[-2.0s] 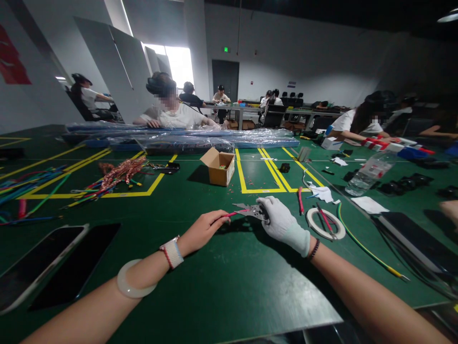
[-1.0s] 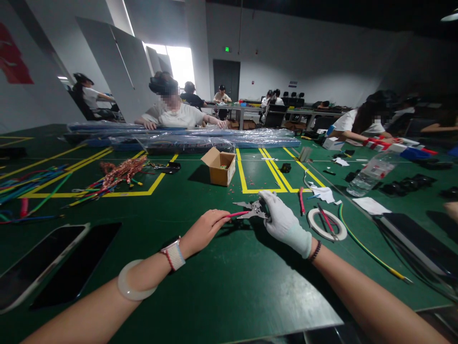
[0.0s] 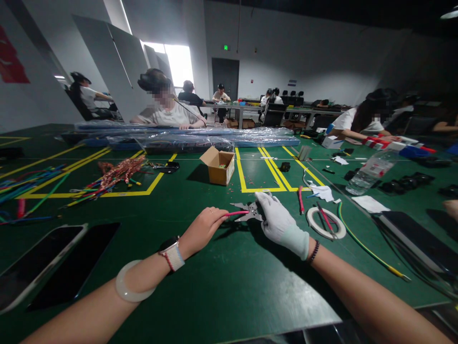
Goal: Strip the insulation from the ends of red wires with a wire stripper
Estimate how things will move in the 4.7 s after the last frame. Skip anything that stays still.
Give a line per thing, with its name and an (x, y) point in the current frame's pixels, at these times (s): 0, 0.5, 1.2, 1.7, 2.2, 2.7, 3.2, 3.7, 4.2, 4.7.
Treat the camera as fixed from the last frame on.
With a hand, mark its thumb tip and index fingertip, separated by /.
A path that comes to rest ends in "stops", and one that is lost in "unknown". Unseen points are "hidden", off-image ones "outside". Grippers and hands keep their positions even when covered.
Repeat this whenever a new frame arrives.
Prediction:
left hand: (225, 216)/(231, 217) (226, 217)/(231, 217) (224, 217)/(229, 215) (225, 216)/(230, 215) (225, 214)/(231, 217) (229, 220)/(233, 225) (234, 224)/(235, 229) (233, 222)/(238, 224) (235, 226)/(239, 226) (234, 225)/(239, 228)
right hand: (264, 217)/(256, 196) (262, 214)/(259, 204) (265, 219)/(254, 197) (262, 217)/(256, 207) (265, 213)/(258, 206) (267, 208)/(260, 201) (272, 207)/(263, 191) (271, 206)/(270, 182) (270, 208)/(267, 182) (272, 210)/(265, 182)

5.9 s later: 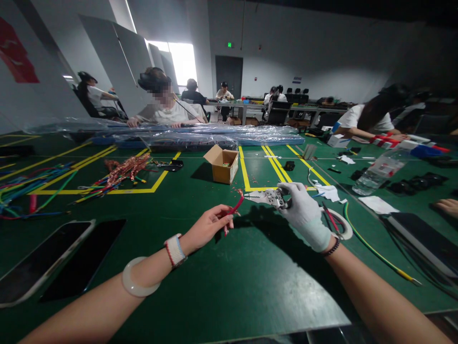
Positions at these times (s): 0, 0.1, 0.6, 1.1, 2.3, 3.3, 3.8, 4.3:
right hand: (279, 201)/(280, 187) (280, 201)/(280, 187) (280, 201)/(282, 186) (284, 199)/(285, 188) (272, 208)/(271, 200) (268, 215)/(275, 221) (270, 211)/(276, 215) (275, 209)/(275, 208)

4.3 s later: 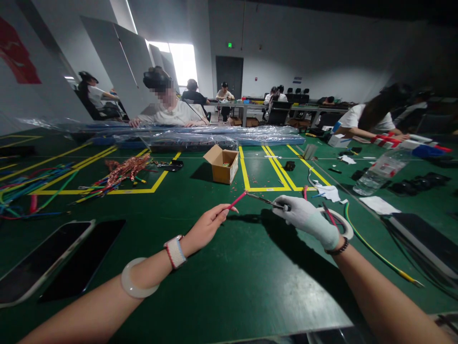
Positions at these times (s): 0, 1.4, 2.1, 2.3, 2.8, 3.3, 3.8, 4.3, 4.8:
left hand: (230, 211)/(236, 212) (237, 220)/(240, 228) (237, 220)/(239, 231) (238, 220)/(240, 232) (237, 219)/(240, 230) (237, 219)/(240, 228) (238, 221)/(242, 228) (239, 223)/(242, 228) (237, 219)/(241, 225)
right hand: (275, 210)/(275, 208) (274, 204)/(271, 180) (276, 205)/(271, 193) (274, 203)/(270, 195) (277, 202)/(272, 195) (278, 202)/(270, 190) (279, 204)/(270, 182) (276, 203)/(271, 194) (270, 209)/(265, 208)

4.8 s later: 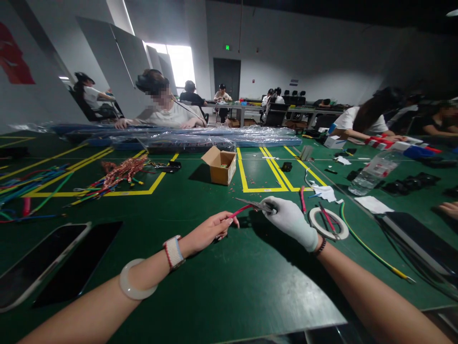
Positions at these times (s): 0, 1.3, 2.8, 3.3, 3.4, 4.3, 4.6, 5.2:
left hand: (234, 219)/(239, 226) (235, 222)/(239, 224) (233, 220)/(239, 220) (232, 219)/(240, 219) (232, 219)/(239, 219) (228, 212)/(236, 214) (223, 205)/(230, 206) (231, 215)/(236, 223)
right hand: (267, 210)/(262, 209) (272, 203)/(272, 183) (264, 211)/(260, 207) (267, 219)/(268, 219) (267, 219)/(270, 221) (271, 213)/(271, 213) (275, 208)/(270, 204) (282, 200)/(275, 179)

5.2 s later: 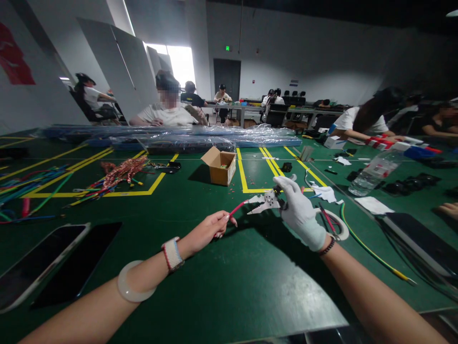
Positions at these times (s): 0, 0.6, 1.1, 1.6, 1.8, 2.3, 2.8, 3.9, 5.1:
left hand: (231, 215)/(236, 224) (236, 221)/(237, 231) (235, 223)/(237, 232) (233, 220)/(235, 232) (234, 220)/(235, 231) (234, 222)/(235, 233) (233, 221)/(235, 233) (233, 220)/(235, 232) (238, 225)/(239, 231)
right hand: (282, 201)/(275, 179) (275, 205)/(266, 180) (275, 206)/(265, 184) (275, 206)/(266, 195) (272, 208)/(264, 195) (274, 206)/(266, 196) (272, 210)/(266, 201) (272, 210)/(267, 203) (276, 206)/(264, 183)

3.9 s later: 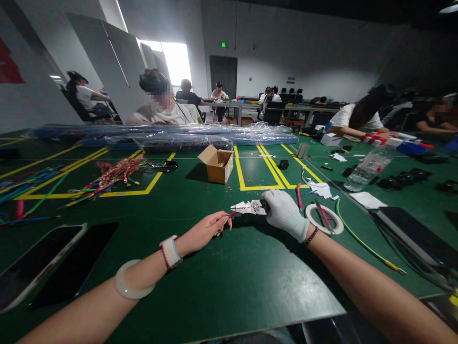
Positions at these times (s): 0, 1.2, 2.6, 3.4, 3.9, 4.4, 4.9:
left hand: (230, 218)/(232, 229) (235, 222)/(236, 228) (241, 231)/(235, 233) (239, 227)/(238, 229) (227, 209)/(228, 212) (225, 206)/(227, 210) (229, 212)/(229, 214)
right hand: (268, 207)/(263, 200) (273, 203)/(260, 181) (261, 210)/(255, 202) (272, 199)/(268, 181) (266, 191)/(267, 189) (246, 162)/(247, 161) (258, 195)/(257, 196)

